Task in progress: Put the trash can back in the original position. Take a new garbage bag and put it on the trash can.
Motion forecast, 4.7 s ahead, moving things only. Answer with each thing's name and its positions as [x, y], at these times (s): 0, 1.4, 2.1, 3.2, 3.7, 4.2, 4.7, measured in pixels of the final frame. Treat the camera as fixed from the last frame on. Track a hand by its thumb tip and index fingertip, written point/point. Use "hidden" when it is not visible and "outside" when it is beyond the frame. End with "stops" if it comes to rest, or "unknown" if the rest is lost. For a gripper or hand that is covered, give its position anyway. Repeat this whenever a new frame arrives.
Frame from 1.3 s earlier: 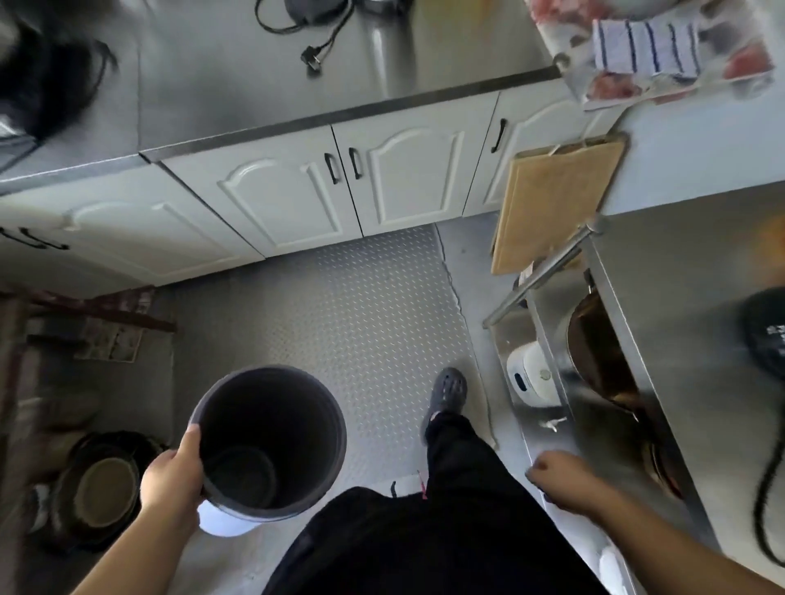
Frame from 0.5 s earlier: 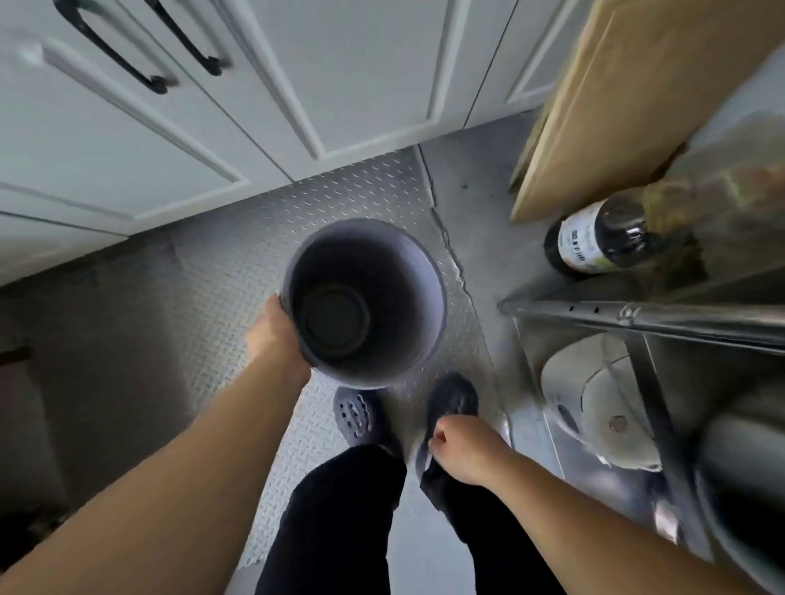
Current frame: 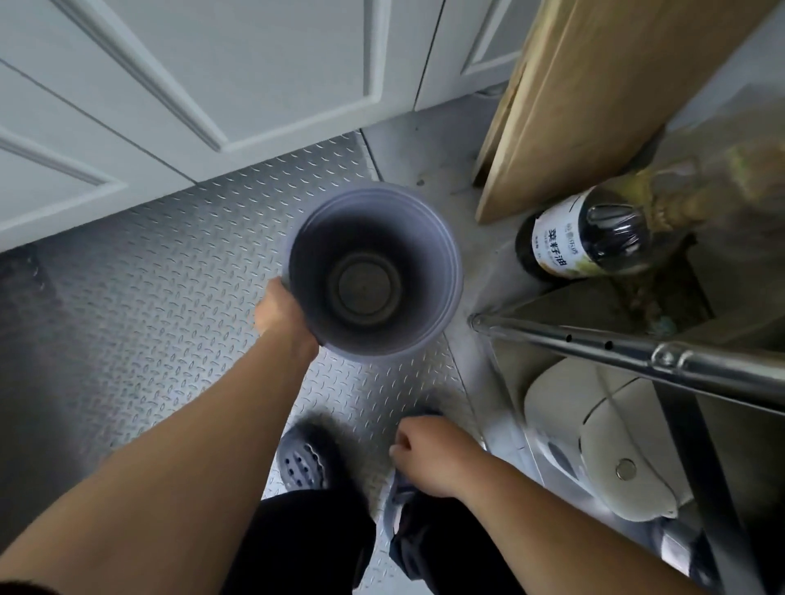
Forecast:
gray-purple plastic trash can: [372, 272] [389, 272] stops

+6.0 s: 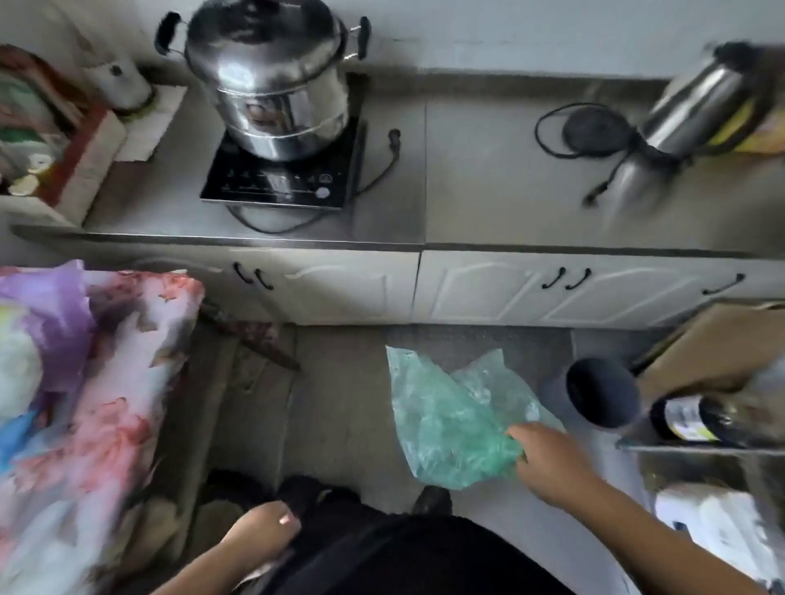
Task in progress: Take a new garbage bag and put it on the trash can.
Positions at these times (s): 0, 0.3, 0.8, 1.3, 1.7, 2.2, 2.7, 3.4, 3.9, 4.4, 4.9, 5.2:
translucent green garbage bag: [456, 417] [615, 562] outside [716, 435] outside outside outside [755, 370] [735, 370] [651, 399] [611, 406] [602, 403]
left hand: [298, 511]/[296, 514] [435, 471]/[429, 483] [533, 445]/[523, 453] [575, 396]/[571, 394] [683, 363]/[652, 351] outside outside outside/[768, 374] [710, 351]/[685, 353] [622, 387]/[621, 394] [583, 392]/[582, 396] [583, 402]/[578, 403]
right hand: [519, 453]/[511, 453] outside outside [716, 439]/[707, 434] outside outside outside outside/[769, 371] [783, 396]/[773, 377] [676, 417]/[685, 425] [636, 426]/[632, 434] [623, 428]/[619, 430]

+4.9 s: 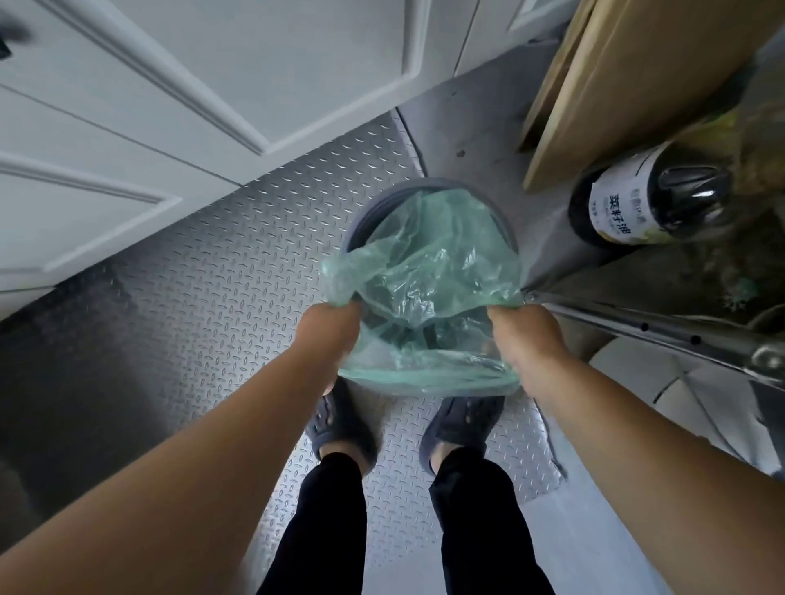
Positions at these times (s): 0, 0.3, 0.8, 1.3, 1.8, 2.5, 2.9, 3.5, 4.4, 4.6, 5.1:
translucent green garbage bag: [429, 294] [416, 290] [430, 302] [436, 310] [430, 304] [416, 291] [426, 273] [427, 278] [432, 275] [434, 278] [439, 275]
left hand: [359, 300]/[354, 318] [369, 319]/[365, 321] [352, 342]/[354, 344] [322, 347]/[322, 349] [337, 340]/[347, 333] [295, 256]/[309, 263] [330, 215]/[336, 213] [352, 196]/[347, 212] [373, 249]/[364, 227] [372, 242]/[368, 211] [376, 233]/[373, 230]
right hand: [491, 309]/[488, 327] [470, 321]/[462, 331] [504, 329]/[505, 348] [516, 334]/[515, 345] [505, 331]/[500, 325] [525, 247]/[532, 236] [520, 211]/[520, 203] [485, 198]/[486, 208] [420, 262]/[427, 271] [417, 267]/[418, 260] [411, 267]/[410, 262]

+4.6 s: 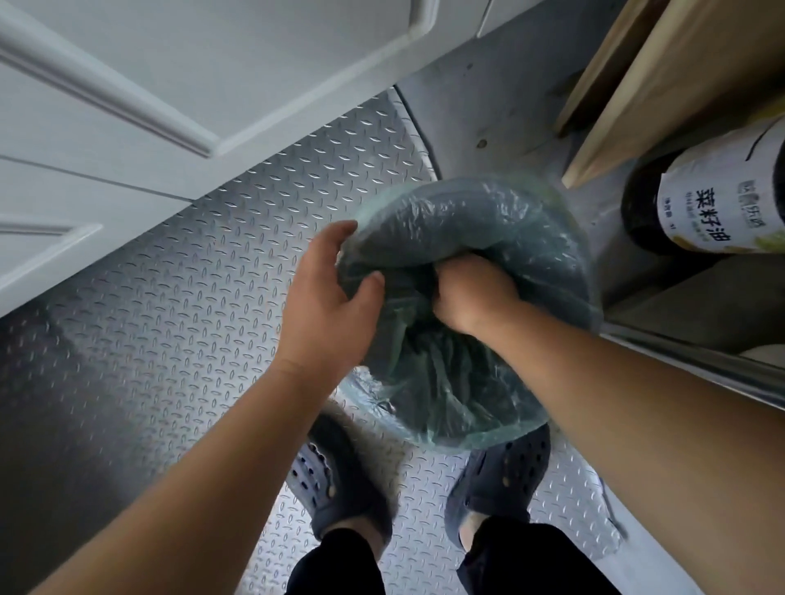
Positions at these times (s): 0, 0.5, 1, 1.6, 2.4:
gray-purple plastic trash can: [466, 312] [464, 305] [468, 310] [451, 309] [452, 301]
translucent green garbage bag: [464, 314] [470, 308] [468, 309] [448, 308] [452, 301]
left hand: [378, 276]/[369, 231] [383, 264]/[377, 257] [359, 225]/[361, 232] [359, 241]/[387, 266] [359, 399]/[364, 394]
right hand: [437, 295]/[437, 286] [427, 294]/[425, 286] [640, 192]/[633, 204] [554, 235]/[530, 247] [551, 397]/[539, 397]

